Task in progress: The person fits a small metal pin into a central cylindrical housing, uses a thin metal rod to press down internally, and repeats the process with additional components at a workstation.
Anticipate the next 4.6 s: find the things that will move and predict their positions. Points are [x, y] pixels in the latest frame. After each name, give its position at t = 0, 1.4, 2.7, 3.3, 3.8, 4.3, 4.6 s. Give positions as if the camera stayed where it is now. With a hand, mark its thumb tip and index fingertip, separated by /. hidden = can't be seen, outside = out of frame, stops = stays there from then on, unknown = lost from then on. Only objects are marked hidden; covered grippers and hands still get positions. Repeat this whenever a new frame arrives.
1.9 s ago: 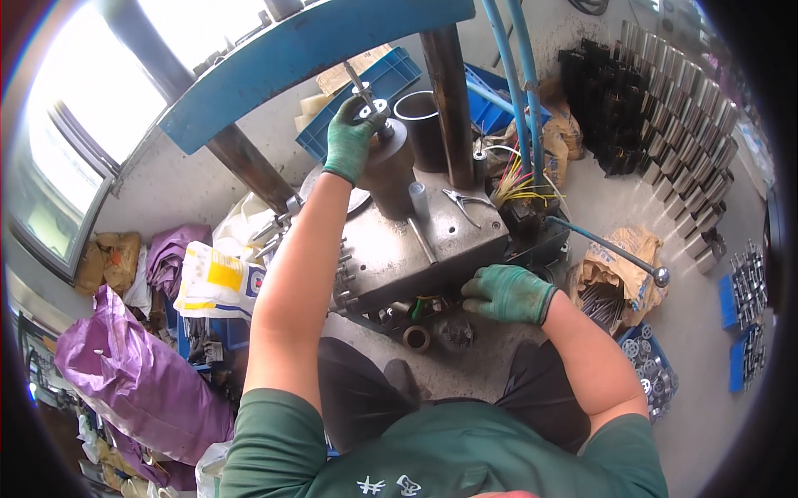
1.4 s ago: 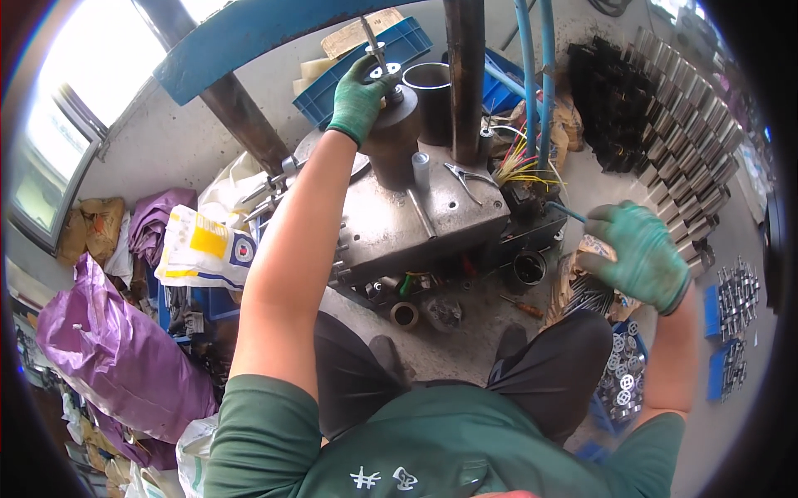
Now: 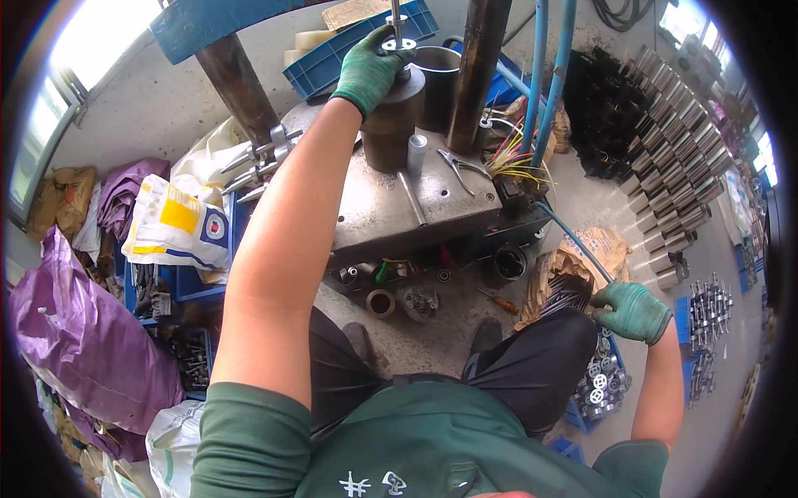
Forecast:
blue press lever with ball knob: [580, 244] [605, 208] [581, 240] [582, 241] [583, 240] [583, 239] [588, 231]
left hand: [416, 51]/[399, 28] [406, 44]/[399, 30] [414, 47]/[407, 44] stops
right hand: [601, 312]/[600, 304] [655, 176]/[656, 157] [610, 307]/[603, 302] [612, 307]/[604, 302] [614, 303]/[606, 298] [616, 302]/[607, 290] [635, 260]/[629, 246]

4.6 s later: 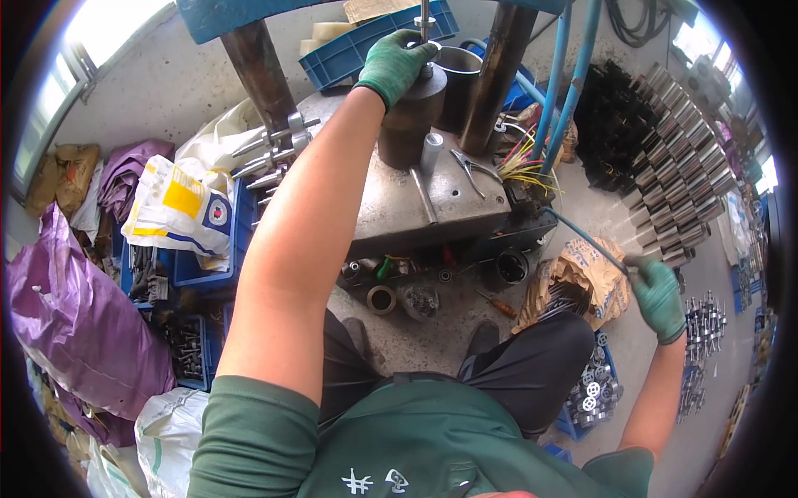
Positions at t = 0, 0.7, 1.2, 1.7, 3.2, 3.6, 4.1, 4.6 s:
blue press lever with ball knob: [591, 240] [605, 191] [607, 244] stops
steel shaft with rotor: [424, 45] [415, 47] [453, 274] [480, 323] hidden hidden hidden hidden
stack of small bearings: [431, 152] [431, 152] [431, 152] [431, 152] [431, 152] [433, 146] [415, 224] [424, 242]
translucent plastic wrapper: [431, 152] [431, 152] [431, 152] [431, 152] [431, 152] [433, 147] [411, 222] [421, 240]
left hand: [438, 49]/[427, 41] [429, 63]/[416, 37] [459, 279]/[473, 244] [415, 266]/[441, 241] [446, 258]/[445, 243] [441, 250]/[440, 233] [436, 225]/[418, 204] [423, 216]/[420, 221]
right hand: [636, 271]/[631, 257] [650, 130]/[654, 121] [575, 303]/[583, 274] [501, 291]/[481, 284] [480, 192]/[486, 162] [423, 160]/[436, 140] [415, 247]/[416, 223] [422, 263]/[413, 247]

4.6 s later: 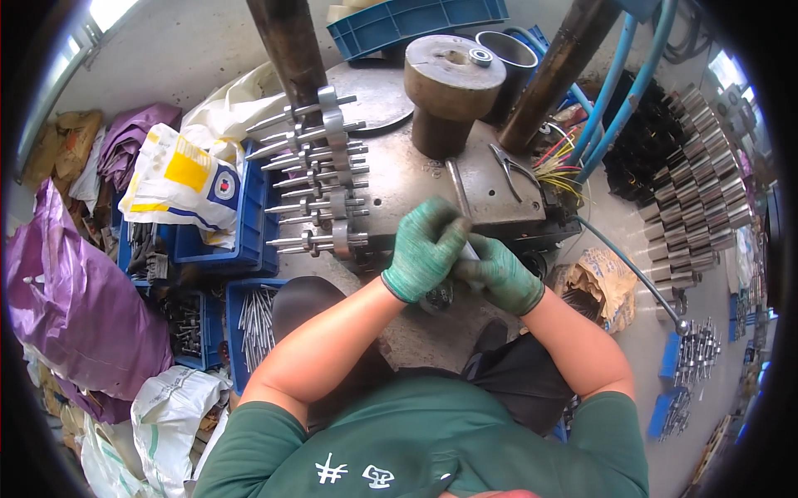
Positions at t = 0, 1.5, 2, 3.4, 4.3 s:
steel shaft with rotor: [334, 243] [334, 243] [334, 243] [334, 243] [376, 248]
stack of small bearings: [465, 251] [506, 164] stops
translucent plastic wrapper: [465, 251] hidden [458, 207] hidden hidden
left hand: [465, 220]/[459, 224] [453, 213]/[461, 210] [409, 192]/[434, 194] [200, 230]/[217, 220] [379, 261]/[386, 258]
right hand: [459, 272]/[446, 251] [505, 163]/[516, 131] [482, 202]/[483, 173] [532, 172]/[530, 147] [502, 159]/[506, 145]

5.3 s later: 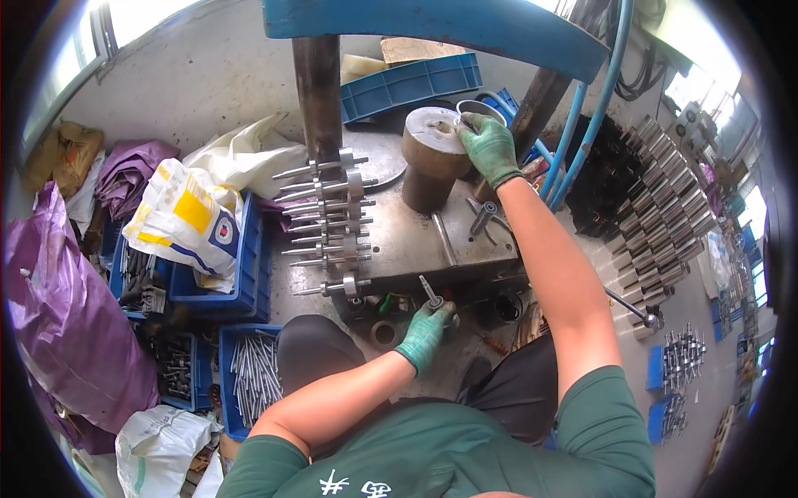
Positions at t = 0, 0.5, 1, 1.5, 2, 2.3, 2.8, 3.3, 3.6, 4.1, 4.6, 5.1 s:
blue press lever with ball knob: [622, 303] [622, 303] [622, 303] [622, 303] [622, 303] [593, 275] [582, 286] [581, 286] [580, 290] [589, 283] [604, 255] [577, 287]
steel shaft with rotor: [435, 303] [455, 308] [460, 142] [453, 94] [454, 99] [461, 99] [458, 96] [460, 96] [463, 98] stops
left hand: [452, 303]/[451, 306] [455, 319]/[458, 297] [468, 158]/[452, 134] [459, 106]/[451, 78] [462, 110]/[456, 85] [467, 114]/[461, 86] [468, 108]/[458, 82] [471, 108]/[460, 81] [473, 110]/[463, 83] [470, 101]/[464, 89] [472, 101]/[470, 94] [471, 100]/[471, 94]
right hand: [460, 127]/[465, 115] [472, 141]/[480, 123] [481, 289]/[479, 274] [486, 291]/[481, 277] [545, 295]/[544, 275] [613, 312]/[611, 291] [599, 342]/[596, 327] [603, 338]/[599, 327] [597, 348]/[594, 337] [627, 297]/[628, 281] [659, 209]/[665, 196] [603, 340]/[598, 325]

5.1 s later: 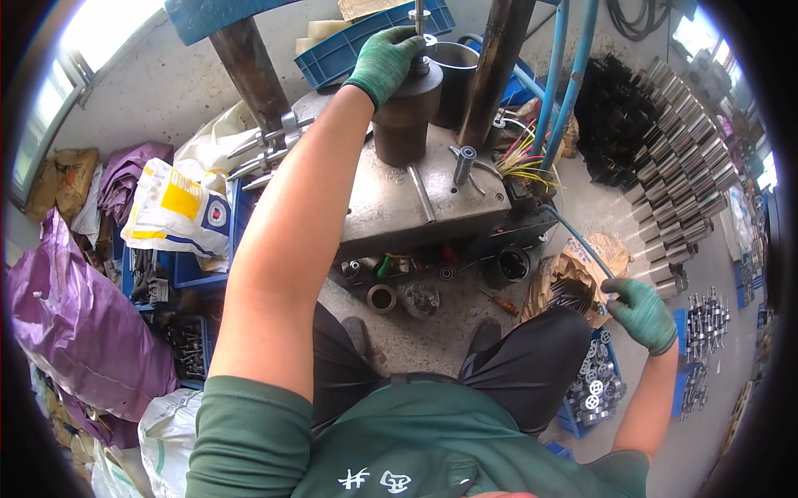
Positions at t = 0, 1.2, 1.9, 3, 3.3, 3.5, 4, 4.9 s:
blue press lever with ball knob: [582, 242] [583, 241] [604, 230] [611, 243] stops
steel shaft with rotor: [420, 40] hidden [422, 42] [463, 263] [476, 332] [513, 317] [581, 466] hidden
right hand: [612, 306]/[607, 287] [616, 304]/[607, 289] [659, 222]/[659, 203] [617, 273]/[635, 239] [457, 340]/[481, 288] [516, 320]/[514, 289] [576, 433]/[567, 437] [549, 270]/[546, 246]

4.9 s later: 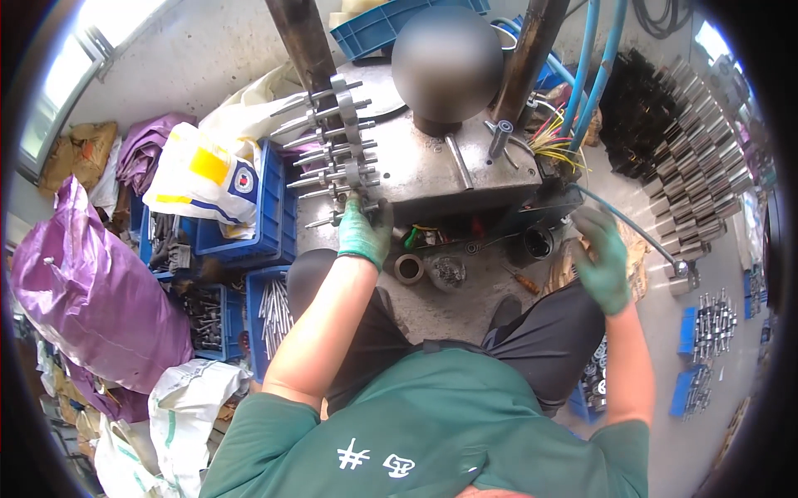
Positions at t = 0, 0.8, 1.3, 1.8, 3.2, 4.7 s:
blue press lever with ball knob: [630, 224] [630, 224] [630, 224] [630, 224] [630, 224] [610, 209]
steel shaft with rotor: [353, 213] [400, 217] [476, 261] [469, 245] [464, 12] [466, 13]
small ball bearing: [505, 127] [509, 126] [495, 84] [478, 42] hidden hidden
left hand: [352, 191]/[360, 192] [434, 221]/[431, 213] [496, 281]/[493, 258] [485, 259]/[483, 240] [460, 19]/[457, 12] [474, 21]/[459, 15]
right hand: [579, 242]/[578, 219] [510, 135]/[512, 125] [475, 46]/[479, 36] [464, 50]/[474, 36] [489, 260]/[485, 241] [636, 262]/[636, 243]

